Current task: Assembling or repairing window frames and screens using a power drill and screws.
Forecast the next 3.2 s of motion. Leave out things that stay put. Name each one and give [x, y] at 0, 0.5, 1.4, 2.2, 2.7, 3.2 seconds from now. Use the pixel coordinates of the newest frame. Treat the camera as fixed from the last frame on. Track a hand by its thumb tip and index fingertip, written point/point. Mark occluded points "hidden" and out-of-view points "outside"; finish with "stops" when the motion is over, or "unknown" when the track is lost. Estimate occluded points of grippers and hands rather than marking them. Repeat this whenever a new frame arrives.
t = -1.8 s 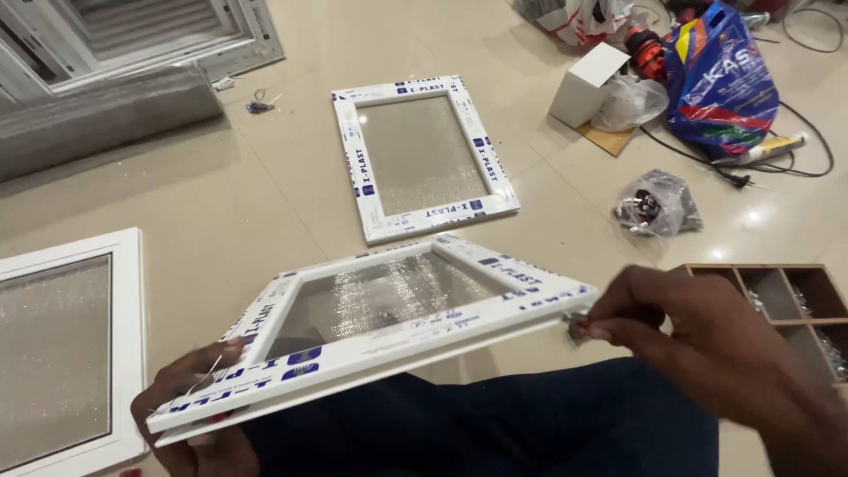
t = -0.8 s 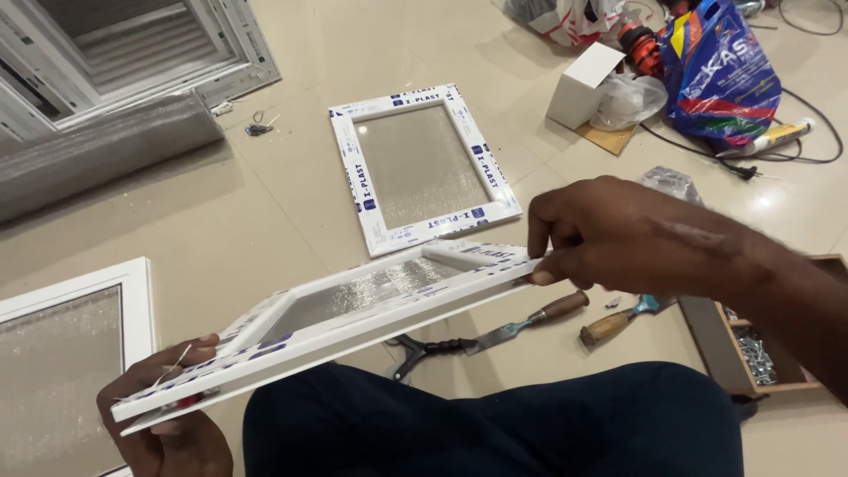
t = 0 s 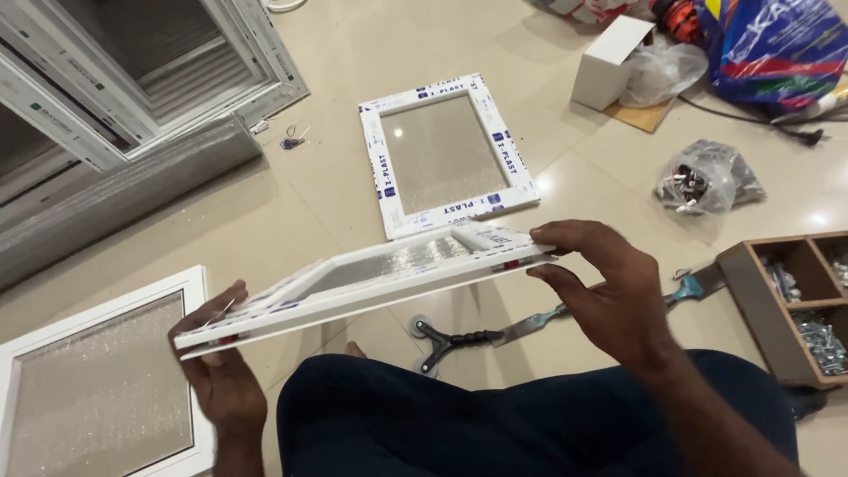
white window frame with blue-printed tape: [378, 276] [413, 250] [413, 256] [428, 256] [437, 262] [458, 257]
orange and black cordless drill: hidden hidden hidden [827, 453] [827, 453] [806, 411]
small red and metal roller: [513, 264] [535, 263] hidden [531, 279] [538, 288] [512, 317]
left hand: [207, 344]/[218, 315] [509, 278]/[501, 248] [464, 296]/[496, 296] [507, 302]/[498, 280] [508, 299]/[495, 268] [473, 331]/[468, 303]
right hand: [530, 279]/[536, 240] [550, 262]/[576, 244] [540, 281]/[524, 277] [549, 288]/[543, 278] [689, 316]/[732, 270] [778, 419]/[784, 426]

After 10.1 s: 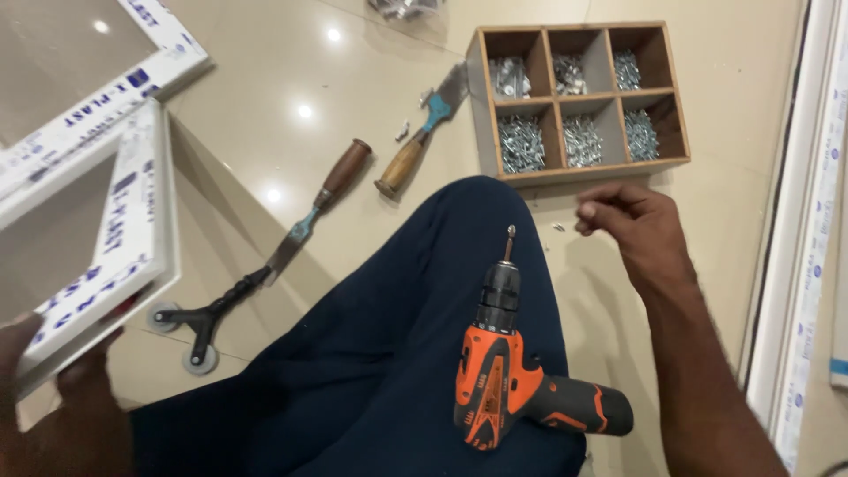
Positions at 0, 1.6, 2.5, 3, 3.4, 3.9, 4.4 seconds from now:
white window frame with blue-printed tape: [53, 245] [50, 331] [89, 337] [49, 346] [46, 347] [84, 341] [87, 335]
orange and black cordless drill: [506, 378] [546, 390] outside [495, 456] outside outside outside
small red and metal roller: [126, 305] hidden [284, 306] hidden hidden hidden hidden
small silver screw: [580, 212] [579, 244] [373, 281] [374, 258] [350, 268] [326, 301] [317, 300]
left hand: [61, 360]/[24, 343] [226, 334]/[171, 322] [250, 331]/[215, 316] [216, 337]/[200, 325] [224, 330]/[210, 315] [254, 285]/[259, 252] [266, 279]/[259, 258]
right hand: [586, 209]/[583, 201] [577, 449]/[577, 362] outside/[497, 438] [495, 460]/[507, 398] [480, 472]/[487, 425] outside/[461, 461] outside/[459, 475]

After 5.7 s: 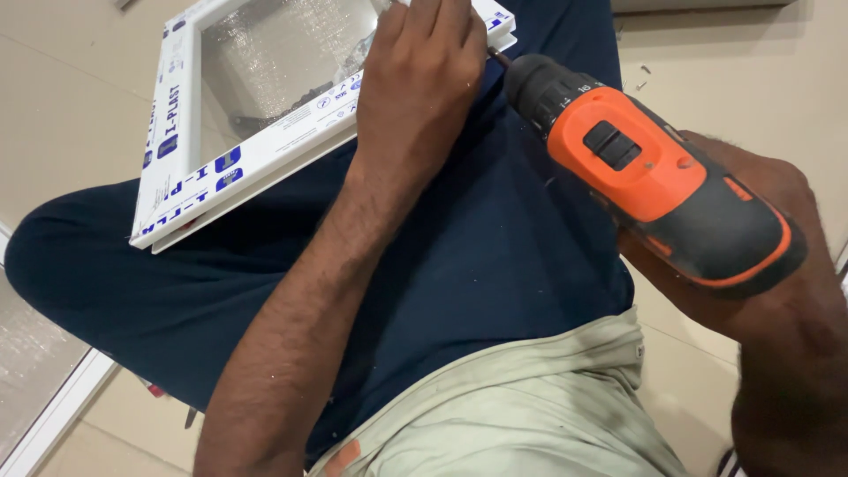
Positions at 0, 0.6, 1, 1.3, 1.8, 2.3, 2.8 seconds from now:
white window frame with blue-printed tape: [292, 69] [288, 71] [290, 60] [300, 53] [291, 13] [290, 16] [287, 25]
orange and black cordless drill: [643, 179] [604, 190] [598, 197] [636, 227] [592, 243] stops
small silver screw: hidden hidden hidden hidden [650, 49] [677, 17] [622, 67]
left hand: [457, 36]/[460, 26] [459, 41]/[458, 38] [453, 47]/[457, 27] [443, 39]/[451, 10] [448, 56]/[450, 5] [423, 90]/[417, 32] [425, 91]/[418, 37]
right hand: [626, 225]/[637, 189] [632, 216]/[635, 161] [616, 233]/[622, 114] [633, 287]/[665, 175] [659, 63]/[660, 45] [681, 20]/[677, 8] [640, 60]/[626, 57]

